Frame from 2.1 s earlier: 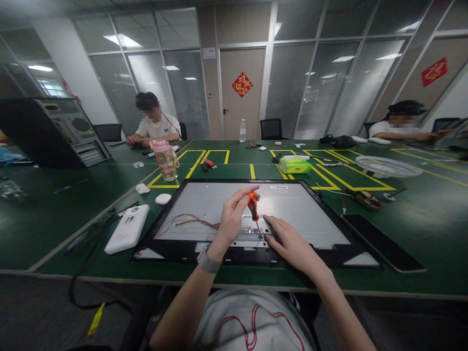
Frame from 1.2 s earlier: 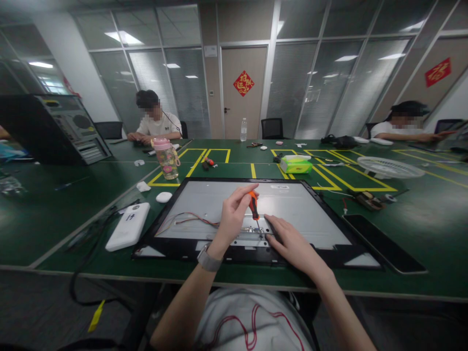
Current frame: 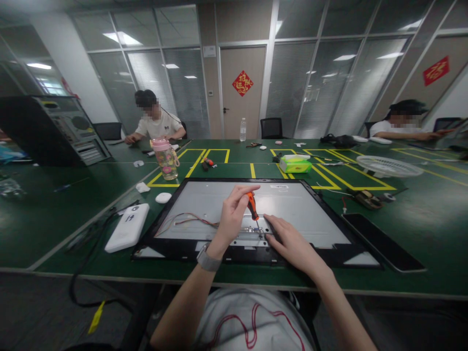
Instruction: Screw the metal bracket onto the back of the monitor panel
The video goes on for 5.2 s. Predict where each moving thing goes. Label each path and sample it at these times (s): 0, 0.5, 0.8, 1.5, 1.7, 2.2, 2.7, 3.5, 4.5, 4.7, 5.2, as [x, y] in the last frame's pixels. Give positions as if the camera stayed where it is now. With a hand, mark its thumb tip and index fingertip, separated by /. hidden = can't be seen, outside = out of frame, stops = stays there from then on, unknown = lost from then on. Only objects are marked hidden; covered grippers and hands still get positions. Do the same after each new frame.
left hand: [248, 194]/[260, 188] [259, 201]/[256, 198] [254, 195]/[257, 193] [249, 193]/[257, 187] [251, 195]/[260, 186] [249, 194]/[259, 188] [252, 196]/[260, 191] [249, 195]/[260, 190] [248, 195]/[259, 187] [254, 198]/[261, 193] [255, 198]/[260, 194]

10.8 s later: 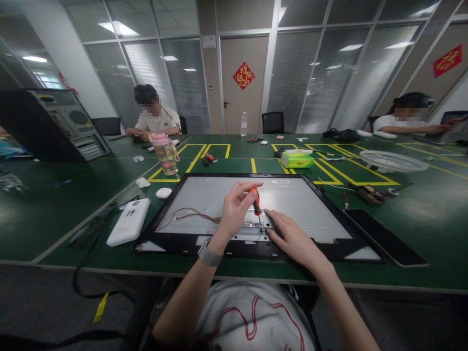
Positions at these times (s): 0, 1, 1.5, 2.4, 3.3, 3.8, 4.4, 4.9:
left hand: [255, 192]/[261, 185] [255, 192]/[261, 182] [252, 190]/[259, 184] [256, 191]/[259, 189] [244, 188]/[255, 180] [246, 187]/[257, 183] [250, 188]/[260, 186] [254, 191]/[262, 188]

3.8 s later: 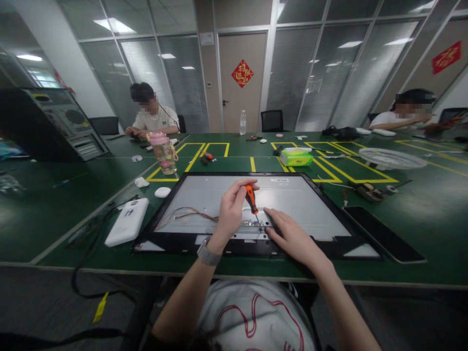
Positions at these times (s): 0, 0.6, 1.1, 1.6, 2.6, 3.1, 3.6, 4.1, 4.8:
left hand: [245, 186]/[256, 181] [249, 187]/[259, 185] [252, 189]/[261, 187] [253, 188]/[259, 184] [256, 192]/[259, 186] [253, 189]/[260, 181] [251, 189]/[260, 180] [248, 189]/[258, 179] [257, 193]/[261, 181]

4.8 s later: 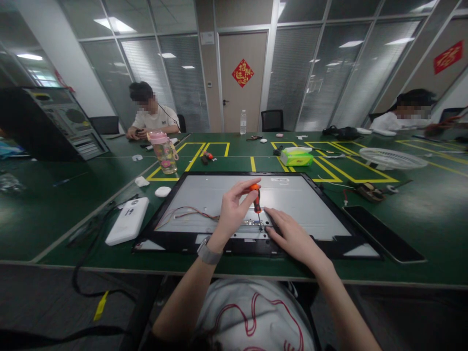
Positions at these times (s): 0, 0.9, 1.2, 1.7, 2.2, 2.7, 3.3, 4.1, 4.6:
left hand: [258, 192]/[262, 180] [248, 186]/[258, 178] [254, 190]/[259, 182] [255, 190]/[260, 183] [255, 191]/[260, 188] [251, 189]/[260, 181] [256, 192]/[261, 188] [253, 189]/[259, 183] [251, 188]/[258, 183]

